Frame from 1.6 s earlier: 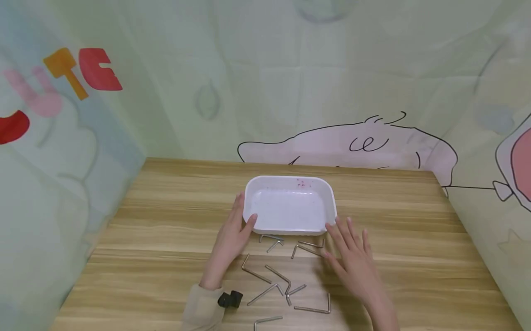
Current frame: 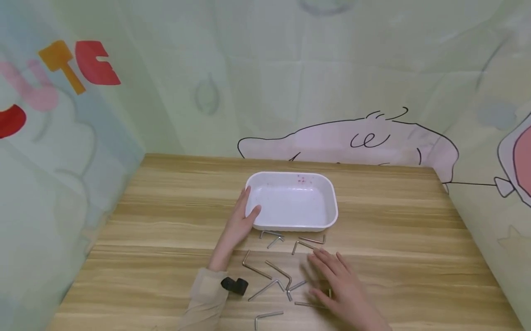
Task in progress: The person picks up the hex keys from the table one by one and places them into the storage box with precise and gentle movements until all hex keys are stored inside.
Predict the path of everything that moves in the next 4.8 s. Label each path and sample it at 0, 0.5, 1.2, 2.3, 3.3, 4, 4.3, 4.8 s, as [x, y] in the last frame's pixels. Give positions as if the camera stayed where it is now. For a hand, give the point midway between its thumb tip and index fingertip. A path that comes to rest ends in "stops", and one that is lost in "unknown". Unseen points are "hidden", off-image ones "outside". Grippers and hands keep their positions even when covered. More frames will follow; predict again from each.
silver L-shaped hex key: [314, 305] [314, 305] [314, 305] [304, 304] [307, 303] [308, 297] [309, 292] [307, 283]
right hand: [299, 271] [295, 289] [298, 302] [301, 304] [304, 304] [305, 299] [305, 294] [305, 284]

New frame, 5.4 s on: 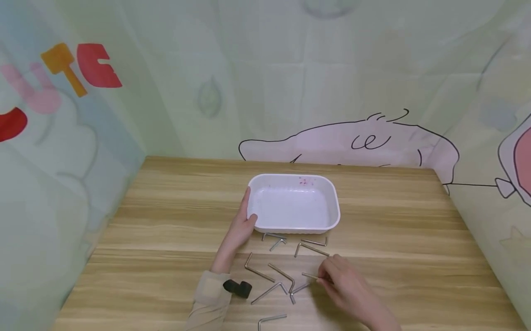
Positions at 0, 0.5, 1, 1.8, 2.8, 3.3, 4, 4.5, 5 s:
silver L-shaped hex key: [314, 277] [312, 267] [309, 256] [310, 241] [306, 226] [304, 221] [304, 214] [303, 210] [300, 210]
right hand: [308, 276] [308, 267] [303, 256] [303, 242] [299, 227] [296, 221] [296, 214] [294, 210] [293, 209]

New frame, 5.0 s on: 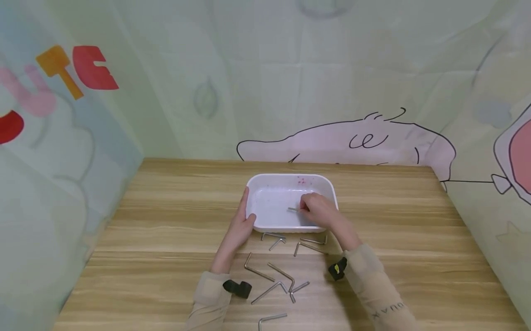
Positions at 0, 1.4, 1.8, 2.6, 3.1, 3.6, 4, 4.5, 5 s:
right hand: [292, 209] [291, 211] [292, 209] [290, 206] [291, 208] [289, 210] [290, 214] [296, 223] [297, 232]

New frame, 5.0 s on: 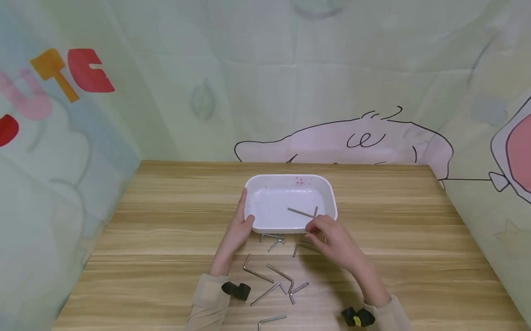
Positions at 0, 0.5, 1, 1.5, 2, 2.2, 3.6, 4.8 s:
right hand: [295, 233] [298, 241] [300, 247] [302, 248] [302, 248] [302, 248] [304, 249] [304, 242]

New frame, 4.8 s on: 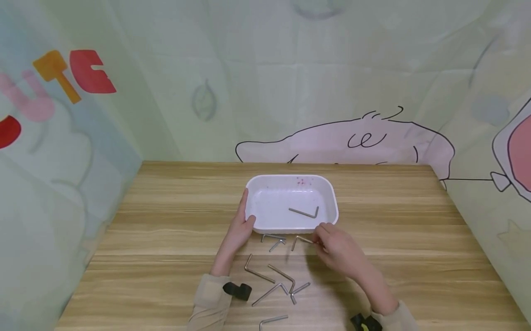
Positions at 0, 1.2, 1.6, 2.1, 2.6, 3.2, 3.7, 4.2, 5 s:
silver L-shaped hex key: [304, 240] [301, 215] [302, 212] [303, 205] [302, 202] [299, 200] stops
right hand: [305, 242] [299, 220] [301, 216] [300, 209] [298, 206] [294, 204] stops

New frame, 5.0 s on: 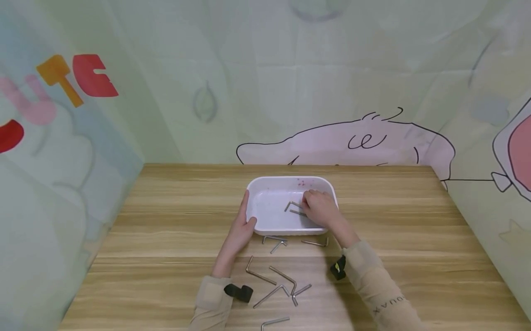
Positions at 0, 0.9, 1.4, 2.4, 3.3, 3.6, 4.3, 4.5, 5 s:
right hand: [294, 204] [290, 206] [290, 211] [293, 229] [299, 242] stops

